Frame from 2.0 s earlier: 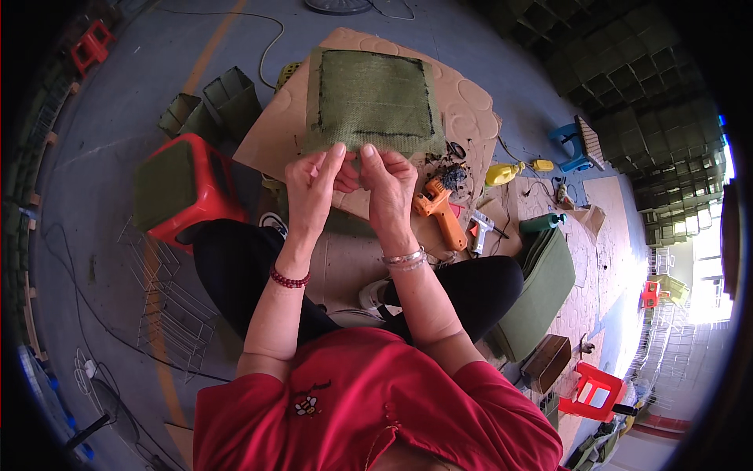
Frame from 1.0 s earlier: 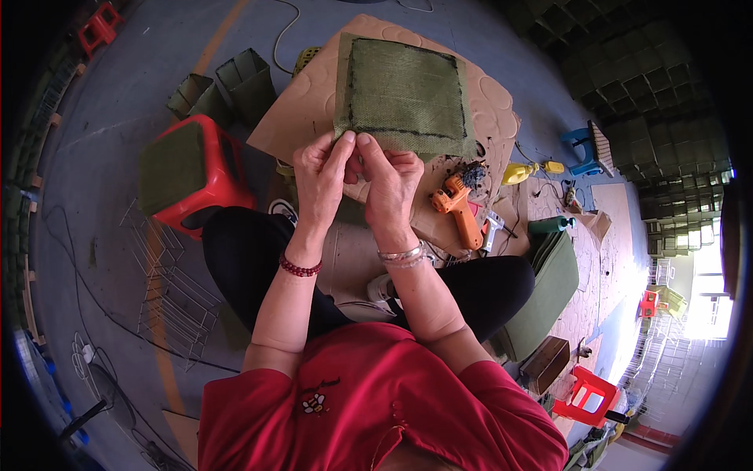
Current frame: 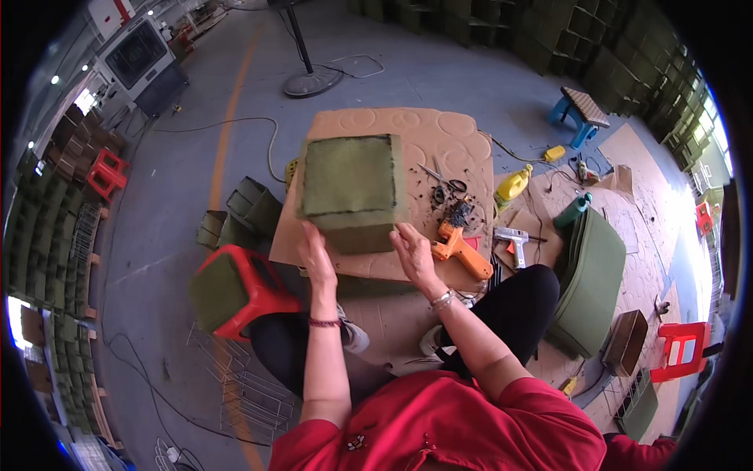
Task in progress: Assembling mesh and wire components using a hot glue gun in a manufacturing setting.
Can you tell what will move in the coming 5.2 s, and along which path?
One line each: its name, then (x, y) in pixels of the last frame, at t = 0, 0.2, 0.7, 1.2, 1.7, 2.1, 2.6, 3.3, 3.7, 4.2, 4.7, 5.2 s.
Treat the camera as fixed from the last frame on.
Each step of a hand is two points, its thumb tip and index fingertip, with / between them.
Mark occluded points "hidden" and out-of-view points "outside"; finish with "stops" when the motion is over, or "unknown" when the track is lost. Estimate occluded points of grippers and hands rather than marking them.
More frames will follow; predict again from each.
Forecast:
orange hot glue gun: (455, 241) (455, 241) (455, 231) (502, 222) (446, 288) (374, 302) (365, 296) (438, 292) (465, 260) (456, 259) (450, 263) (450, 261)
left hand: (302, 221)/(316, 214) (295, 221)/(291, 211) (301, 208)/(308, 199) (290, 213)/(310, 215) (277, 181)/(301, 167) (318, 167)/(305, 163) (319, 168)/(311, 159) (289, 206)/(302, 216) (366, 223)/(383, 229) (378, 223)/(387, 231) (386, 220)/(399, 231) (389, 220)/(400, 232)
right hand: (397, 235)/(400, 225) (438, 243)/(442, 227) (473, 250)/(473, 234) (490, 256)/(506, 225) (446, 292)/(460, 281) (400, 312)/(396, 288) (392, 310)/(385, 283) (434, 313)/(446, 284) (439, 296)/(442, 270) (444, 293)/(440, 269) (445, 286)/(437, 275) (442, 285)/(436, 275)

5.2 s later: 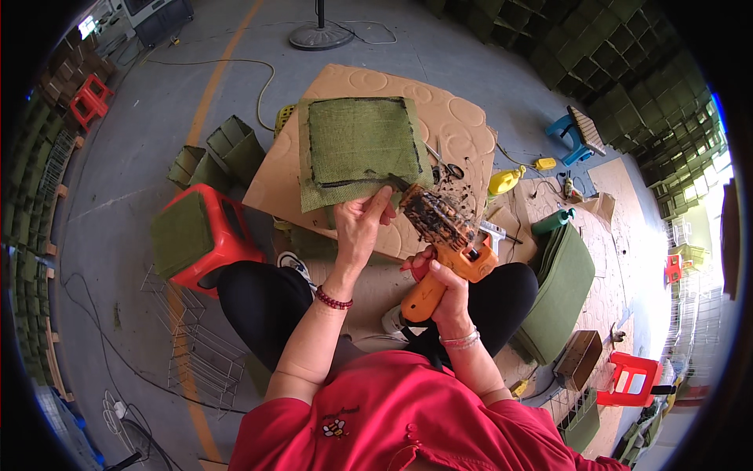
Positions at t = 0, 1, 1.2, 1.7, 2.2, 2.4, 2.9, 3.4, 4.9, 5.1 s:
green mesh-covered basket: (361, 148) (360, 151) (361, 147) (359, 147) (350, 152) (357, 149) (358, 152) (359, 150) (343, 148) (341, 149)
orange hot glue gun: (445, 241) (460, 241) (463, 241) (461, 241) (466, 209) (455, 210) (465, 225) (362, 250) (431, 163) (433, 184)
left hand: (387, 188)/(396, 203) (385, 189)/(392, 201) (388, 186)/(394, 198) (385, 187)/(393, 196) (380, 188)/(385, 193) (384, 186)/(389, 190) (335, 189)/(343, 199) (332, 189)/(339, 187) (279, 154)/(298, 139) (268, 151)/(299, 132)
right hand: (432, 265)/(425, 253) (448, 263)/(440, 254) (449, 262)/(441, 253) (459, 264)/(440, 252) (463, 225)/(474, 213) (457, 228)/(469, 211) (461, 237)/(477, 225) (389, 267)/(390, 232) (424, 165)/(415, 153) (428, 186)/(415, 174)

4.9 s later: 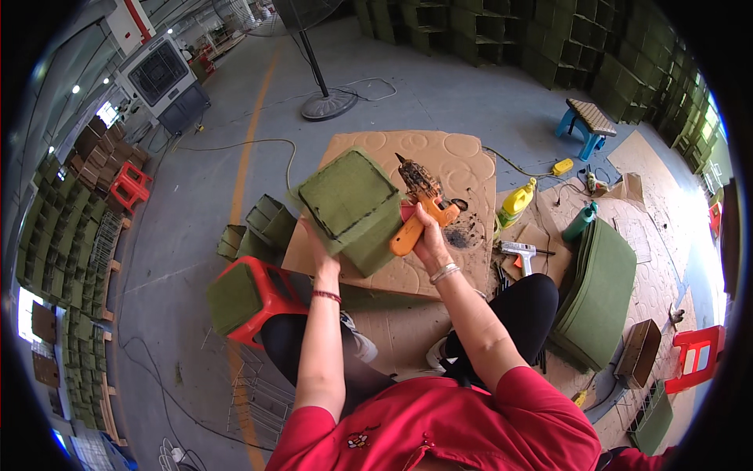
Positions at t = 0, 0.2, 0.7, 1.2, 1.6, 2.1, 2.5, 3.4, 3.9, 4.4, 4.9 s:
orange hot glue gun: (425, 203) (430, 220) (467, 230) (466, 234) (470, 236) (445, 248) (433, 259) (435, 251) (437, 235) (433, 232) (448, 215)
left hand: (297, 223)/(314, 208) (287, 222)/(311, 202) (397, 241)/(394, 231) (397, 231)/(391, 237) (385, 220)/(392, 231) (376, 244)/(380, 256) (370, 248)/(378, 267) (372, 256)/(378, 270) stops
right hand: (417, 206)/(410, 198) (425, 224)/(414, 216) (476, 238)/(453, 238) (475, 242)/(455, 247) (477, 243)/(458, 248) (453, 261)/(430, 265) (439, 270)/(418, 276) (434, 269)/(421, 271) (434, 252)/(420, 253) (433, 245)/(421, 247) (442, 224)/(432, 225)

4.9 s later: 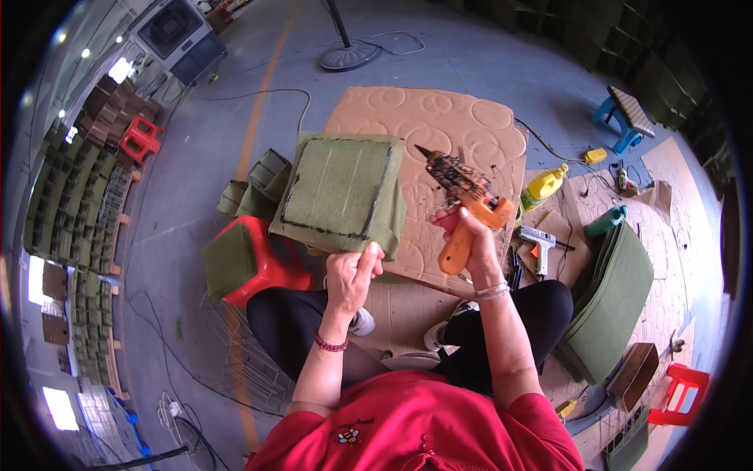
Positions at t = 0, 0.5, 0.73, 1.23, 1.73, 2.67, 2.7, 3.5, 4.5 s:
orange hot glue gun: (468, 200) (447, 236) (448, 237) (451, 210) (455, 183) (467, 220) stops
left hand: (372, 243)/(380, 260) (378, 241)/(382, 257) (377, 241)/(383, 257) (376, 237)/(382, 253) (379, 237)/(385, 253) (377, 232)/(387, 244) (376, 233)/(386, 244) (379, 239)/(386, 248) (301, 233)/(310, 229)
right hand: (459, 210)/(448, 208) (444, 257)/(433, 255) (446, 259)/(436, 255) (446, 229)/(435, 226) (452, 196)/(439, 192) (447, 188)/(446, 191) (443, 173)/(433, 184) (399, 172)/(396, 193) (378, 252)/(400, 207)

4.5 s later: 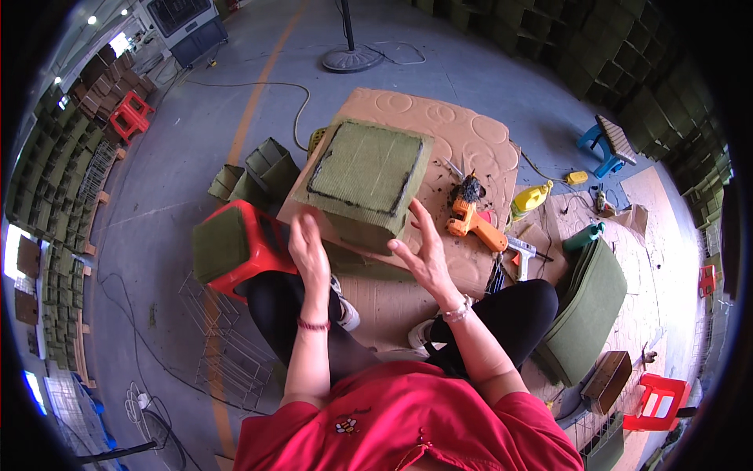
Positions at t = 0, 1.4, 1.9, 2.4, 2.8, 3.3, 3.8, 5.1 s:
green mesh-covered basket: (365, 183) (382, 194) (354, 176) (379, 207) (421, 294) (412, 293) (312, 175) (149, 235)
left hand: (313, 217)/(319, 215) (308, 207)/(317, 207) (282, 160)/(276, 159) (387, 260)/(383, 242) (420, 355)/(428, 338) (412, 357)/(425, 344) (223, 160)/(230, 153) (107, 226)/(106, 233)
right hand: (390, 240)/(411, 200) (396, 246)/(397, 227) (400, 267)/(388, 265) (485, 250)/(454, 232) (515, 284)/(467, 249) (506, 310)/(476, 254) (498, 288)/(460, 248) (451, 276)/(432, 277)

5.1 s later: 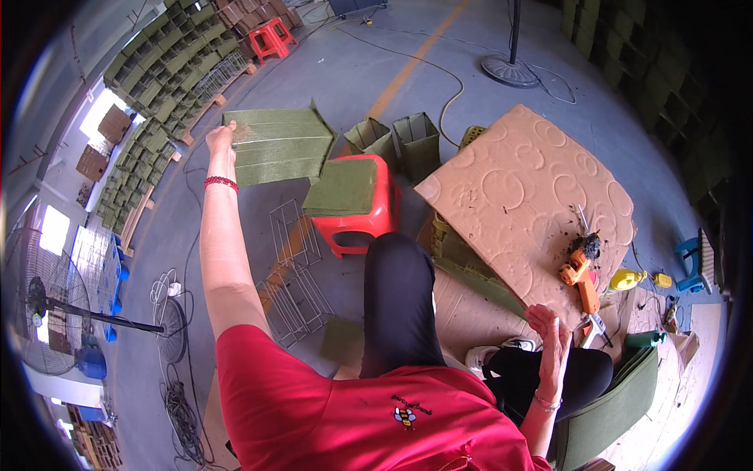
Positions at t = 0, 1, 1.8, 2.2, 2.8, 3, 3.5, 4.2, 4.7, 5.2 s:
green mesh-covered basket: (279, 145) (292, 151) (329, 144) stops
metal wire frame: (294, 233) (294, 233) (294, 233) (294, 233) (288, 236) (280, 241) (263, 155) (479, 191) (505, 202) (518, 217)
left hand: (235, 118)/(229, 124) (280, 138)/(274, 140) (295, 161)/(297, 157) (294, 253)/(289, 252) (298, 247)/(289, 246) (267, 226)/(263, 230) (257, 127)/(250, 137) (522, 133)/(503, 140) (451, 154)/(454, 156) (470, 176)/(472, 170)
right hand: (557, 315)/(537, 309) (500, 288)/(491, 295) (490, 290)/(483, 296) (494, 297)/(488, 303) (501, 326)/(495, 328) (497, 329)/(492, 331) (487, 333)/(486, 328) (516, 347)/(516, 341) (550, 221)/(554, 214) (557, 251)/(551, 243)

